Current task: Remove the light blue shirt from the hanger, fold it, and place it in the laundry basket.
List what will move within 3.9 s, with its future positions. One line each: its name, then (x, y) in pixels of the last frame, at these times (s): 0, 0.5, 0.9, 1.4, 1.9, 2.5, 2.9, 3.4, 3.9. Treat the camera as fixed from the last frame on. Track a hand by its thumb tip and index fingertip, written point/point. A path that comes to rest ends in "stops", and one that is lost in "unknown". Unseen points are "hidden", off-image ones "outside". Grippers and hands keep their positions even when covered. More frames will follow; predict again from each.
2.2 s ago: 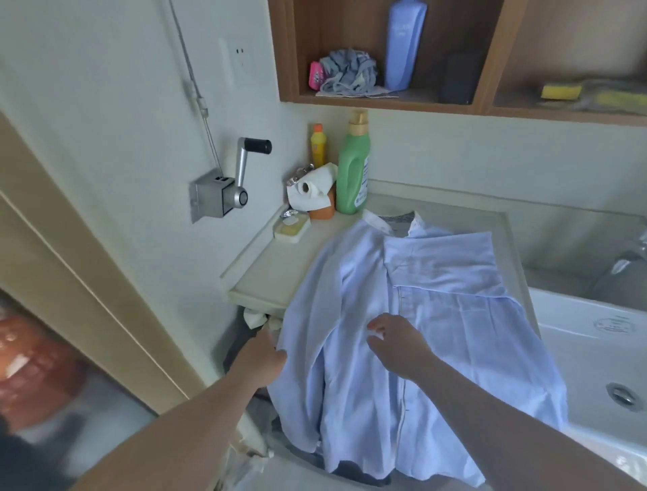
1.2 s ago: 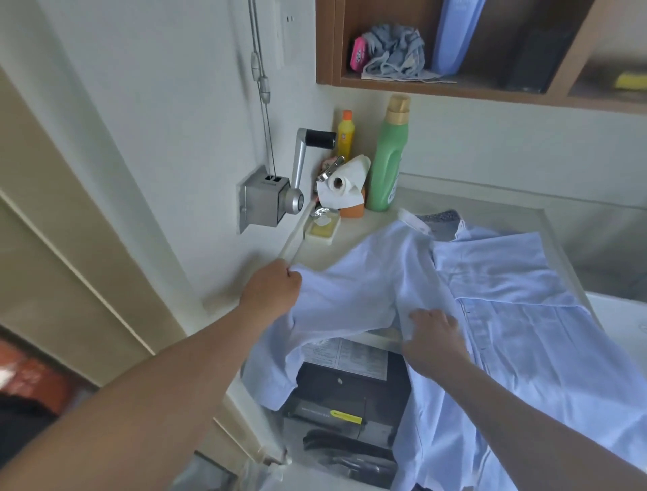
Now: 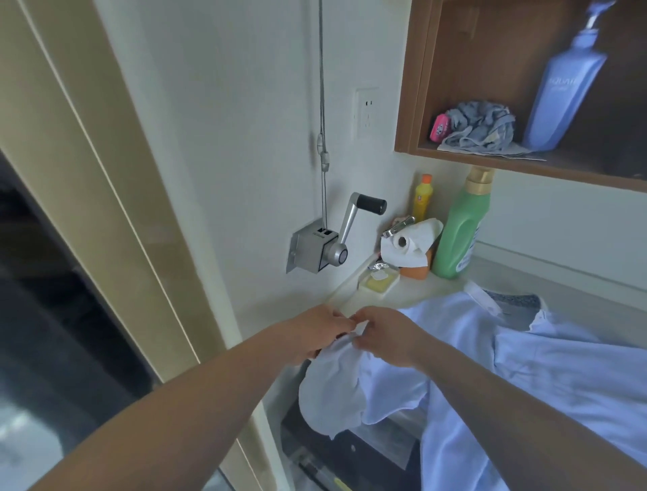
light blue shirt: (505, 395) (499, 392) (505, 398) (524, 419) (519, 411) (515, 402) (513, 404) (507, 401) (496, 387)
left hand: (358, 329)/(348, 338) (312, 361)/(312, 363) (307, 305)/(318, 301) (360, 327)/(346, 315) (338, 370)/(325, 378) (332, 362)/(325, 373) (327, 348)/(322, 346) (324, 334)/(326, 323) (347, 362)/(368, 341)
right hand: (354, 338)/(350, 331) (379, 304)/(376, 305) (320, 391)/(325, 383) (360, 390)/(364, 406) (400, 341)/(408, 341) (421, 339)/(420, 350) (410, 355)/(411, 344) (390, 354)/(387, 349) (366, 335)/(390, 347)

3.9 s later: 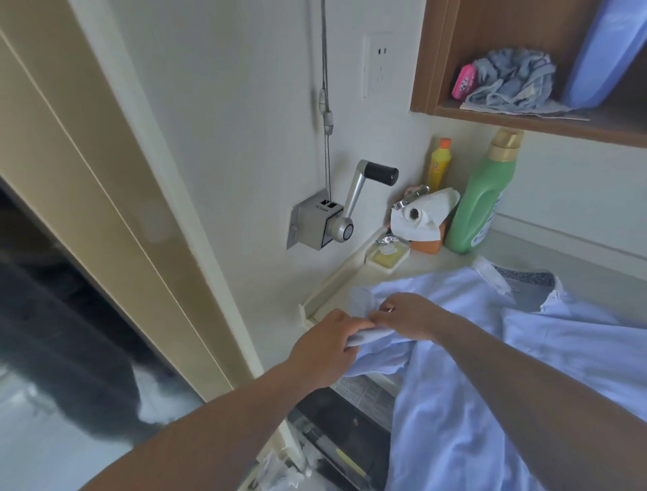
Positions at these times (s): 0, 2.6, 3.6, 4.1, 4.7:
light blue shirt: (511, 375) (593, 444) (534, 407) (547, 370) (540, 360)
left hand: (352, 342)/(374, 321) (529, 372)/(511, 380) (494, 359)/(471, 322) (522, 334)/(500, 297) (524, 314)/(500, 281)
right hand: (372, 315)/(398, 327) (479, 428)/(470, 436) (555, 378)/(578, 357) (581, 343)/(603, 332) (581, 327)/(604, 318)

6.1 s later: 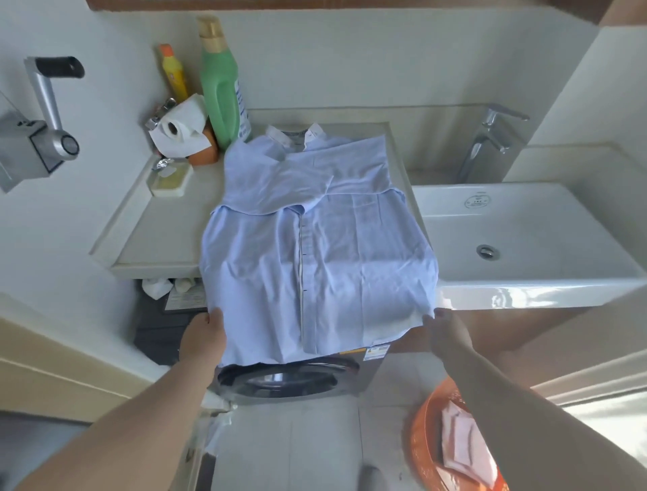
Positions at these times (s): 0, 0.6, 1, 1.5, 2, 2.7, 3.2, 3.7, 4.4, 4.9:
light blue shirt: (313, 248) (317, 250) (325, 249) (324, 279) (321, 287) (295, 310) (298, 278) (317, 209) (319, 212) (319, 224)
left hand: (214, 311)/(220, 332) (197, 318)/(204, 336) (163, 317)/(170, 330) (199, 389)/(199, 390) (182, 376)/(209, 372) (145, 329)/(124, 327) (142, 232)/(158, 238) (177, 127)/(176, 155) (200, 147)/(203, 163) (273, 170)/(256, 156)
right hand: (427, 318)/(427, 315) (430, 310)/(432, 322) (471, 307)/(465, 315) (465, 346)/(459, 356) (468, 346)/(454, 336) (478, 320)/(461, 310) (485, 225)/(472, 232) (450, 125)/(444, 132) (425, 152)/(422, 165) (366, 154)/(383, 144)

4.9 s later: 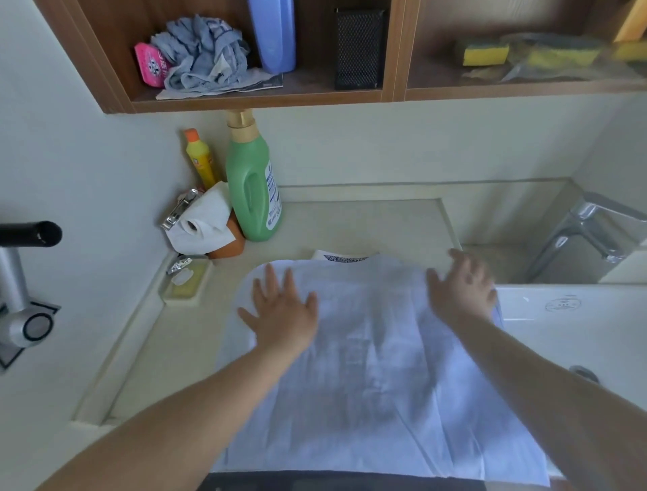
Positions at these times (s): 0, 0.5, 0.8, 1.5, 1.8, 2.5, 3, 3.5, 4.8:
light blue shirt: (369, 370) (361, 355) (355, 334) (364, 332) (366, 335) (366, 329) (360, 330) (369, 327) (361, 323)
left hand: (310, 291)/(289, 268) (338, 333)/(323, 304) (333, 308)/(315, 286) (365, 335)/(348, 306) (326, 373)/(316, 337) (223, 383)/(217, 402) (193, 384)/(192, 380) (193, 393)/(180, 363) (277, 406)/(286, 359)
right hand: (431, 271)/(453, 255) (383, 313)/(396, 293) (378, 305)/(386, 285) (437, 330)/(451, 302) (351, 355)/(358, 324) (308, 350)/(318, 321) (307, 345)/(321, 316) (310, 345)/(320, 319) (357, 407)/(343, 377)

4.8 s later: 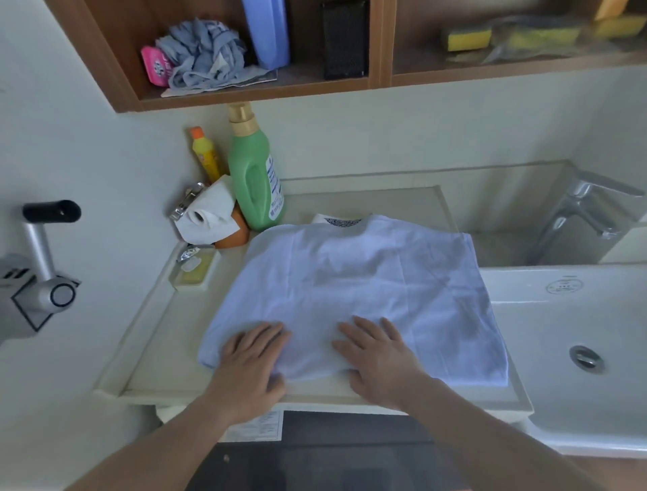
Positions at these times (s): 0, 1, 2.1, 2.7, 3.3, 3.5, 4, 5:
light blue shirt: (359, 302) (352, 300) (353, 297) (350, 327) (352, 328) (354, 330) (364, 332) (370, 325)
left hand: (279, 377)/(288, 336) (204, 351)/(214, 338) (272, 349)/(303, 331) (250, 285)/(258, 289) (338, 298)/(339, 274) (358, 324)/(358, 289) (353, 322)/(349, 293) (328, 327)/(316, 299)
right hand: (355, 379)/(342, 353) (371, 368)/(359, 357) (438, 348)/(415, 328) (457, 291)/(458, 294) (402, 288)/(402, 268) (367, 309)/(367, 293) (462, 303)/(475, 286) (353, 313)/(354, 293)

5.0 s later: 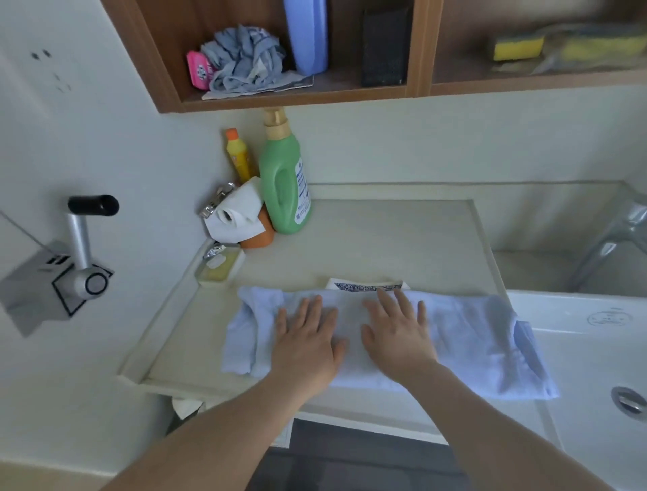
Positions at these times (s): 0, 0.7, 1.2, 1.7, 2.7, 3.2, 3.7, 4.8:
light blue shirt: (384, 339) (385, 340) (380, 338) (384, 342) (383, 339) (381, 338) (384, 335) (417, 339)
left hand: (341, 338)/(330, 308) (252, 325)/(243, 348) (235, 323)/(233, 349) (234, 354)/(218, 357) (276, 305)/(261, 288) (265, 325)/(218, 321) (267, 334)/(262, 327) (355, 315)/(359, 332)
right hand: (367, 326)/(370, 305) (343, 324)/(357, 308) (345, 316)/(361, 295) (344, 315)/(360, 295) (344, 316)/(356, 294) (308, 341)/(315, 304) (304, 368)/(307, 306) (390, 317)/(388, 327)

